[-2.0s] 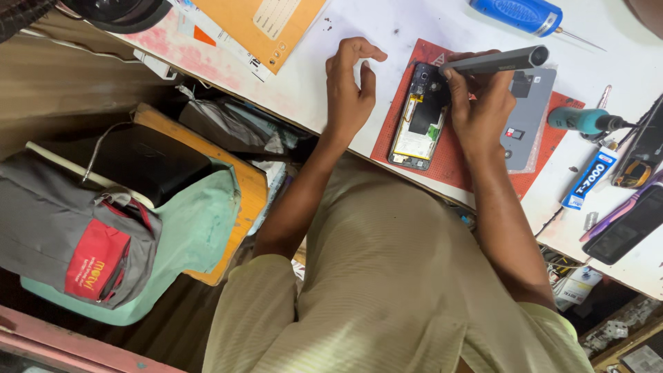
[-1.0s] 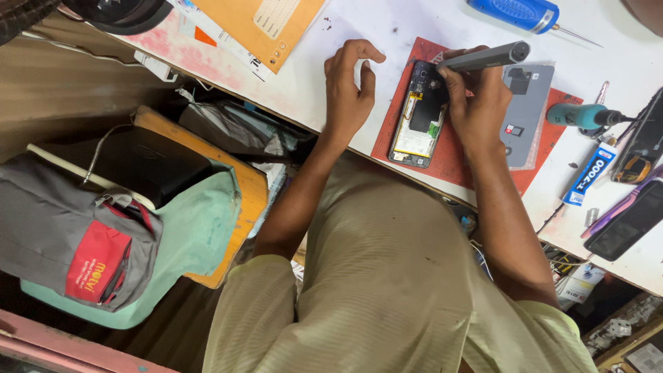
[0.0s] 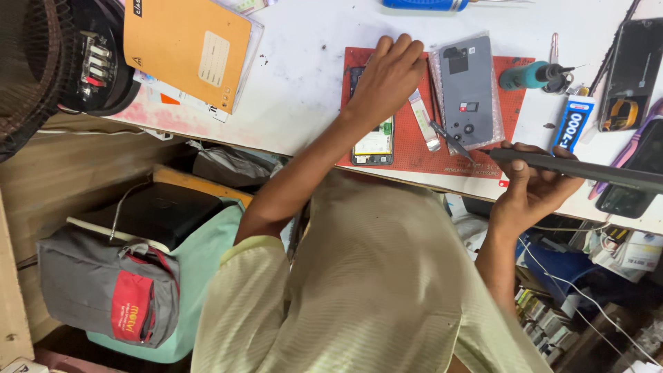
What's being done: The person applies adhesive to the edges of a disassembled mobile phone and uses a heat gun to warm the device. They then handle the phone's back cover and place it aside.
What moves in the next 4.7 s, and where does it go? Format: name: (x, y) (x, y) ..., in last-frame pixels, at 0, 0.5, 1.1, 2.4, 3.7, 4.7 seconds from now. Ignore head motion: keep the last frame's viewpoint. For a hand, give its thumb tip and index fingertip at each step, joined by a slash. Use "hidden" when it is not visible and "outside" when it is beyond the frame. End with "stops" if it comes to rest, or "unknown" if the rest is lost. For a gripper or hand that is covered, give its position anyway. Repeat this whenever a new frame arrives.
dark grey pen-style electric screwdriver: (575, 168) (534, 132) (508, 126) (512, 105) (471, 59) (456, 60)
left hand: (411, 70)/(412, 67) (390, 99)/(391, 95) (393, 115)/(392, 110) (393, 92)/(391, 92) (378, 75)/(395, 63) (377, 78)/(390, 64)
right hand: (518, 156)/(556, 154) (467, 129)/(503, 119) (437, 121)/(472, 113) (441, 100)/(478, 92) (420, 69)/(445, 51) (414, 70)/(433, 52)

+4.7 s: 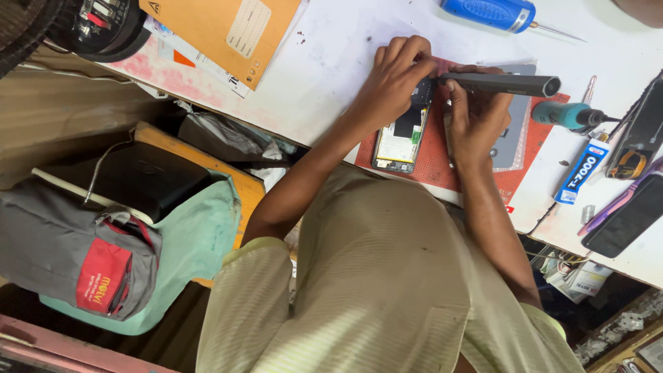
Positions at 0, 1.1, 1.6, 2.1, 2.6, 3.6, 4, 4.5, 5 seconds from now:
dark grey pen-style electric screwdriver: (499, 83) (497, 53) (487, 51) (487, 39) (543, 114) (533, 156) (529, 157) (526, 158) (524, 154)
left hand: (411, 82)/(429, 71) (432, 109)/(431, 101) (436, 97)/(438, 89) (439, 106)/(441, 85) (406, 109)/(407, 107) (408, 124)/(418, 122) (407, 122)/(418, 122) (406, 121)/(415, 118) (406, 124)/(409, 122)
right hand: (454, 83)/(479, 69) (450, 69)/(469, 60) (446, 70)/(464, 56) (448, 66)/(472, 49) (480, 118)/(511, 107) (458, 140)/(495, 135) (456, 140)/(495, 136) (454, 140)/(491, 135) (451, 136)/(489, 133)

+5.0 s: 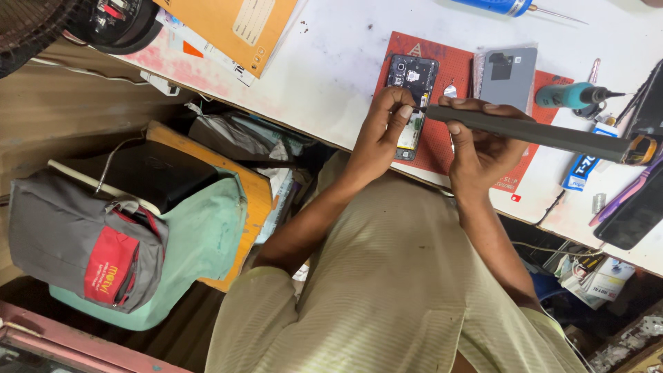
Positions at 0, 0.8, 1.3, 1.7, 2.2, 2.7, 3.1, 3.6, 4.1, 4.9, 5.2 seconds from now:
dark grey pen-style electric screwdriver: (526, 131) (530, 128) (523, 120) (482, 89) (458, 75) (457, 75) (452, 74) (444, 74) (439, 70) (604, 156) (576, 182)
left hand: (408, 108)/(411, 107) (409, 104)/(414, 107) (404, 103)/(406, 98) (391, 94)/(403, 77) (376, 93)/(394, 79) (374, 93)/(394, 81) (363, 86)/(381, 68) (358, 71)/(363, 58) (360, 71)/(364, 59) (432, 91)/(432, 83) (438, 83)/(437, 83)
right hand: (453, 117)/(490, 111) (455, 115)/(494, 107) (451, 113)/(488, 101) (430, 91)/(455, 74) (416, 84)/(433, 65) (414, 84)/(432, 65) (411, 83)/(427, 65) (405, 83)/(417, 68) (403, 81)/(415, 65) (541, 143)/(570, 141) (525, 166)/(549, 167)

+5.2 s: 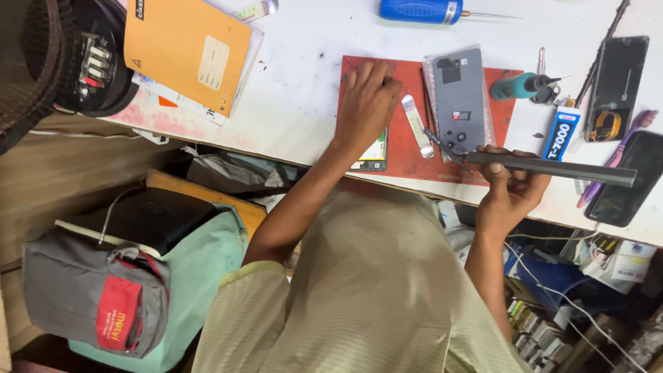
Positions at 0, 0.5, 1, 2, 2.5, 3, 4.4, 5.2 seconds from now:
dark grey pen-style electric screwdriver: (547, 168) (532, 163) (504, 142) (473, 164) (440, 80) (426, 66) (410, 87) (406, 85)
left hand: (398, 95)/(397, 94) (392, 97)/(390, 92) (352, 136)/(350, 124) (366, 144)/(371, 141) (362, 99)/(364, 92) (358, 107)/(370, 98) (322, 86)/(326, 75) (324, 85)/(328, 75)
right hand: (495, 159)/(519, 156) (481, 158)/(500, 154) (446, 143)/(468, 135) (410, 155)/(435, 146) (389, 94)/(407, 79) (385, 89)/(399, 73) (378, 101)/(388, 88) (378, 100)/(387, 87)

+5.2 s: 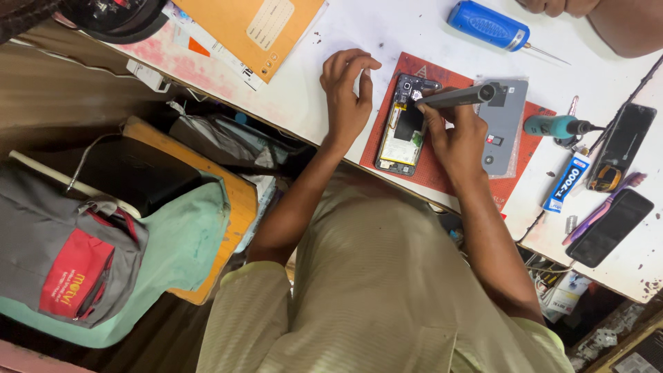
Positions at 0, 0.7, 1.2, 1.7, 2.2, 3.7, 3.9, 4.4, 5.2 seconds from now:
dark grey pen-style electric screwdriver: (457, 97) (549, 180) (531, 184) (570, 181) (570, 182) (528, 113) (527, 102) (512, 77) (480, 84)
left hand: (367, 76)/(377, 67) (438, 104)/(437, 101) (429, 99)/(434, 96) (446, 132)/(449, 128) (449, 137)/(450, 132) (424, 107)/(430, 101) (425, 100)/(434, 92) (421, 87)/(436, 78) (394, 91)/(415, 88)
right hand: (424, 105)/(437, 95) (505, 172)/(531, 165) (493, 178)/(515, 169) (508, 161)/(542, 156) (503, 158)/(536, 156) (467, 109)/(497, 98) (467, 102)/(497, 86) (459, 84)/(482, 69) (438, 86)/(456, 77)

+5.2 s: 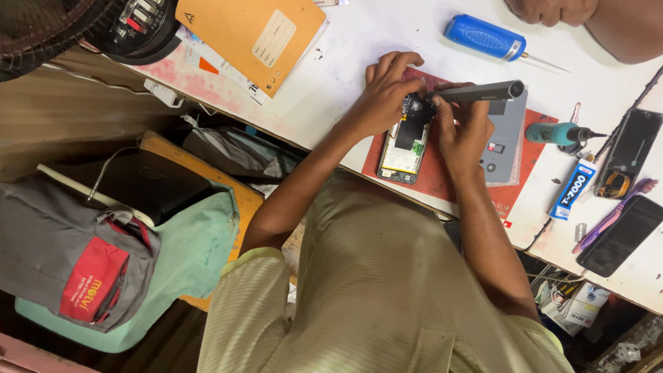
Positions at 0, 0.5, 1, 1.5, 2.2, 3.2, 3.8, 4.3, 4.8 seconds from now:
dark grey pen-style electric screwdriver: (479, 93) (480, 94) (473, 88) (470, 82) (588, 169) hidden (528, 164) (525, 162) (485, 81)
left hand: (396, 102)/(416, 98) (388, 90)/(413, 76) (376, 70)/(387, 60) (379, 70)/(387, 62) (448, 113)/(442, 110) (422, 125)/(420, 115) (401, 149)/(389, 137) (401, 145)/(388, 133) (404, 91)/(402, 85)
right hand: (438, 96)/(455, 87) (438, 96)/(453, 87) (434, 95)/(449, 86) (432, 94)/(445, 84) (527, 162)/(551, 157) (651, 239)/outside (459, 156)/(482, 147) (455, 155)/(478, 144) (437, 90)/(454, 77)

